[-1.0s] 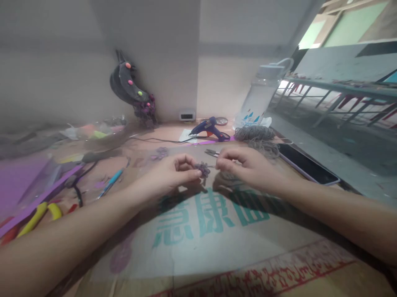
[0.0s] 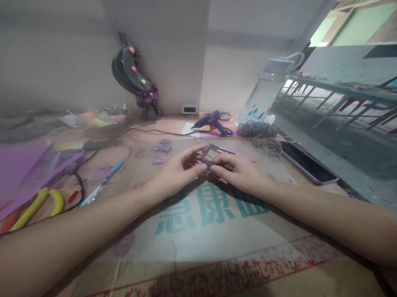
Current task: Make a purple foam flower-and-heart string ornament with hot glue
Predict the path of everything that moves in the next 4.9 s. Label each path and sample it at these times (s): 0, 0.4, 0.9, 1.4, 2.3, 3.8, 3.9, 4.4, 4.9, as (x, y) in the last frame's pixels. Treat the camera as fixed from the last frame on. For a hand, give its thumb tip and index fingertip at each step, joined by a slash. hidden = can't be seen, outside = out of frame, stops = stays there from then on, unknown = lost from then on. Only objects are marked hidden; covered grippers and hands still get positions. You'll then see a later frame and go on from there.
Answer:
purple foam flower-and-heart string ornament: (207, 161) (205, 163) (206, 164) (206, 164) (206, 162) (207, 169) (206, 168) (206, 168) (209, 163)
left hand: (207, 166)/(207, 146) (203, 161)/(202, 145) (202, 162)/(203, 151) (200, 162)/(202, 148) (202, 161)/(203, 147) (203, 153)/(204, 161) (202, 152)/(203, 159) (204, 155)/(203, 151) (212, 167)/(213, 168)
right hand: (211, 168)/(214, 174) (210, 170)/(214, 176) (209, 172)/(212, 178) (209, 172)/(211, 177) (210, 170)/(213, 175) (206, 186)/(202, 181) (206, 182)/(204, 182) (211, 177)/(199, 169) (210, 177)/(198, 161)

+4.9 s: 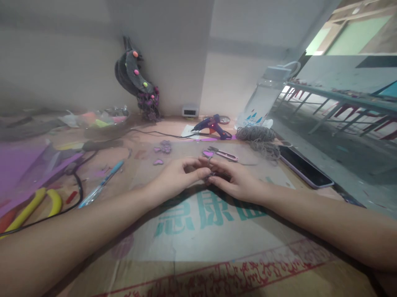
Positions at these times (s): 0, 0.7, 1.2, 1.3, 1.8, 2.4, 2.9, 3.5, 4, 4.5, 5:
purple foam flower-and-heart string ornament: (209, 165) (204, 174) (204, 165) (204, 165) (202, 163) (204, 164) (204, 165) (204, 164) (206, 165) (206, 167) (206, 170)
small thread snips: (223, 154) (218, 153) (220, 150) (221, 151) (219, 160) (217, 161) (218, 162) (217, 162) (217, 162) (214, 164) (214, 167)
left hand: (212, 169)/(213, 170) (210, 168)/(211, 166) (209, 168)/(210, 161) (209, 168)/(209, 161) (209, 163)/(209, 159) (209, 165)/(211, 159) (208, 166)/(212, 159) (209, 166)/(211, 162) (212, 168)/(212, 166) (213, 170)/(219, 163) (209, 172)/(213, 154)
right hand: (209, 179)/(198, 163) (223, 156)/(218, 151) (226, 151)/(220, 149) (228, 149)/(222, 147) (222, 160)/(213, 152) (218, 164)/(212, 157) (218, 164)/(211, 157) (218, 164)/(210, 157) (218, 165)/(211, 158) (217, 165)/(211, 160) (216, 167)/(210, 162)

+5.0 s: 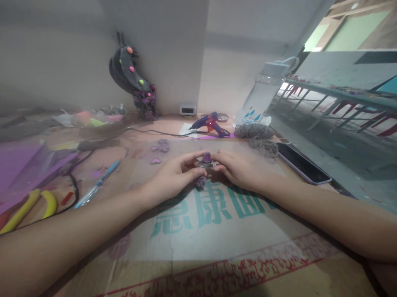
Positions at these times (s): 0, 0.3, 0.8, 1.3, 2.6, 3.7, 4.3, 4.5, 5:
small thread snips: (212, 165) (211, 164) (211, 163) (214, 157) (211, 162) (210, 162) (213, 146) stops
left hand: (206, 170)/(210, 153) (204, 170)/(209, 150) (204, 169)/(206, 150) (201, 166)/(204, 149) (199, 165)/(204, 147) (200, 164)/(204, 148) (199, 159)/(198, 148) (202, 162)/(203, 151) (204, 165)/(208, 157)
right hand: (214, 166)/(208, 161) (214, 165)/(209, 163) (216, 164)/(208, 162) (218, 158)/(209, 155) (215, 165)/(207, 164) (215, 161)/(207, 162) (221, 148)/(213, 138) (213, 162)/(205, 148) (218, 160)/(206, 159)

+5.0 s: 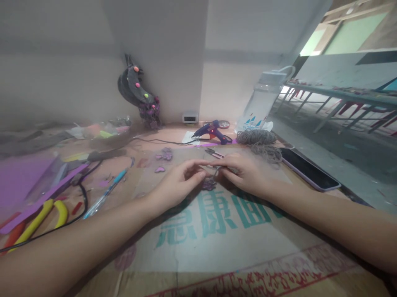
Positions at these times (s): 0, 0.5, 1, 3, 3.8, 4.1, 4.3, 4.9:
small thread snips: (215, 153) (215, 153) (215, 153) (215, 153) (227, 150) (232, 136) (217, 171) (216, 177)
left hand: (207, 173)/(211, 165) (209, 176)/(211, 178) (208, 173)/(206, 179) (203, 167)/(202, 173) (201, 168)/(195, 177) (202, 168)/(194, 181) stops
right hand: (220, 168)/(209, 167) (215, 178)/(201, 171) (213, 173)/(209, 175) (235, 147)/(230, 137) (230, 152)/(228, 150) (244, 137)/(236, 135) (221, 171)/(220, 166) (213, 182)/(217, 176)

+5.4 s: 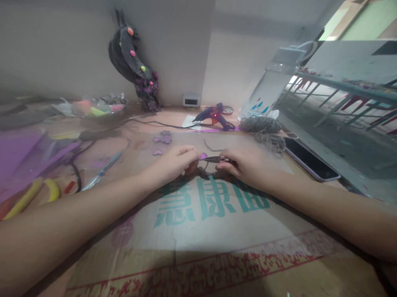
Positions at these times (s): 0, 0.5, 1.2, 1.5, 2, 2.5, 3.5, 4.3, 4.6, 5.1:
right hand: (216, 164)/(221, 163) (216, 164)/(221, 162) (221, 166)/(215, 157) (221, 159)/(215, 153) stops

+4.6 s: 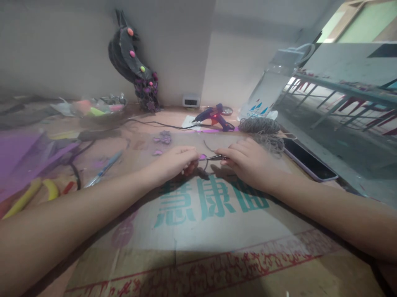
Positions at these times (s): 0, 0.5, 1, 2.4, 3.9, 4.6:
small thread snips: (218, 158) (217, 158) (218, 158) (221, 160) (224, 150) (221, 153)
left hand: (202, 155)/(193, 168) (201, 155)/(193, 167) (201, 156)/(192, 169) (205, 153)/(194, 168) (208, 157)/(200, 167) (205, 160)/(206, 161)

